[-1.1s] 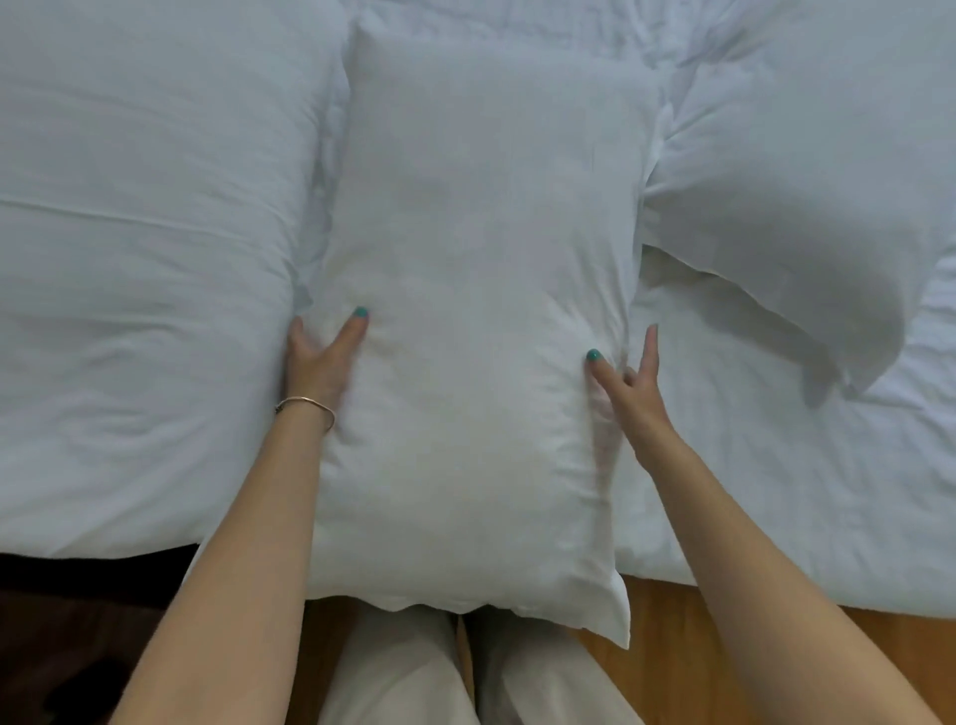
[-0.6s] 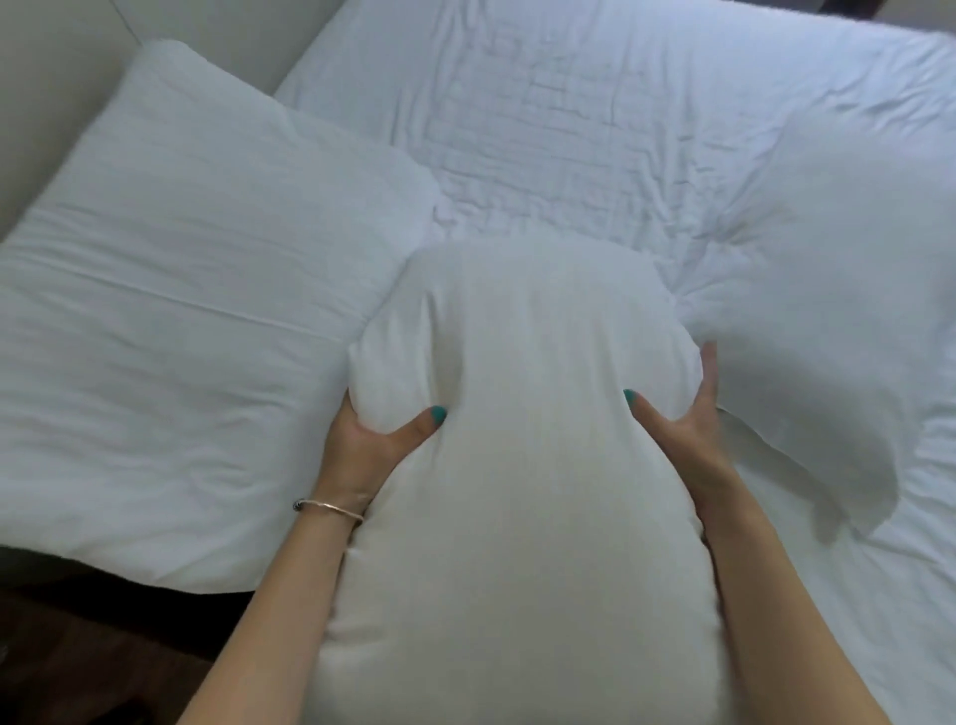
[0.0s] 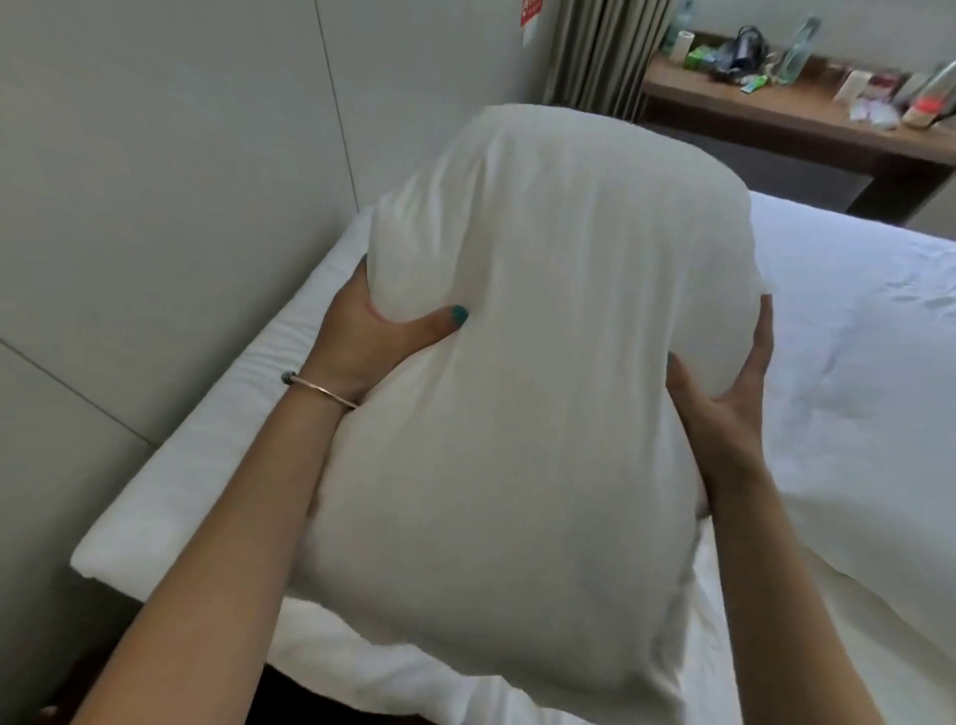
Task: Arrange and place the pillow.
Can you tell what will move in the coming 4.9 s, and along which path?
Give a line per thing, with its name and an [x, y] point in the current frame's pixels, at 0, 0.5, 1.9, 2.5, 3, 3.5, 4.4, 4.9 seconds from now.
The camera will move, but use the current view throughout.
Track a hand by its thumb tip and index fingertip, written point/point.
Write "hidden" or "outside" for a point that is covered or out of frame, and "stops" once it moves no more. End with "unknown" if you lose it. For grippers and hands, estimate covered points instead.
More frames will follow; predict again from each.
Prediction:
white pillow: [530, 396] [304, 411] [264, 388] [409, 401] stops
white pillow: [889, 463] [889, 463] [889, 463] [889, 463] [889, 463] [874, 474] [856, 644] [823, 698]
left hand: [466, 310]/[423, 250] [252, 374]/[192, 368] [316, 351]/[269, 321] [420, 447]/[404, 395] [793, 513]/[780, 503] [926, 529]/[875, 465] outside/[810, 644] outside/[815, 644]
right hand: [648, 352]/[763, 292] [378, 434]/[455, 412] [354, 349]/[365, 307] [443, 468]/[453, 418] [827, 577]/[843, 555] outside outside outside

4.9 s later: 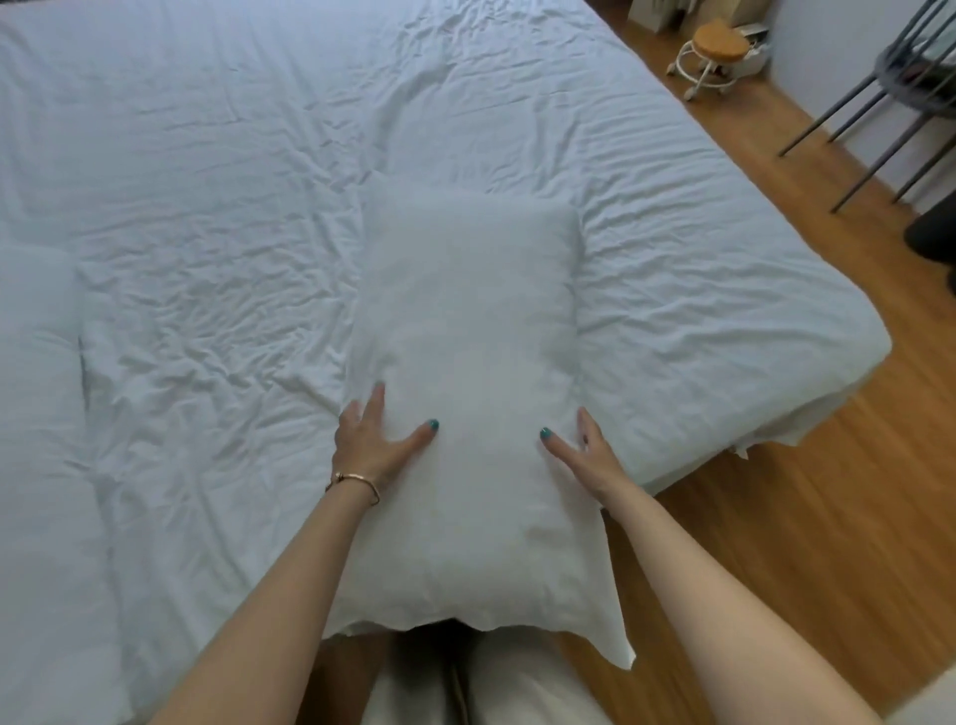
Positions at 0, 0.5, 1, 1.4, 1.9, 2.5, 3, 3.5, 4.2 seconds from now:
white pillow: [471, 404] [471, 394] [462, 354] [160, 242] outside outside outside outside outside
left hand: [434, 420]/[378, 384] [428, 313]/[351, 295] [409, 239]/[343, 190] outside unknown
right hand: [535, 426]/[577, 411] [513, 329]/[576, 290] [508, 258]/[565, 189] outside unknown

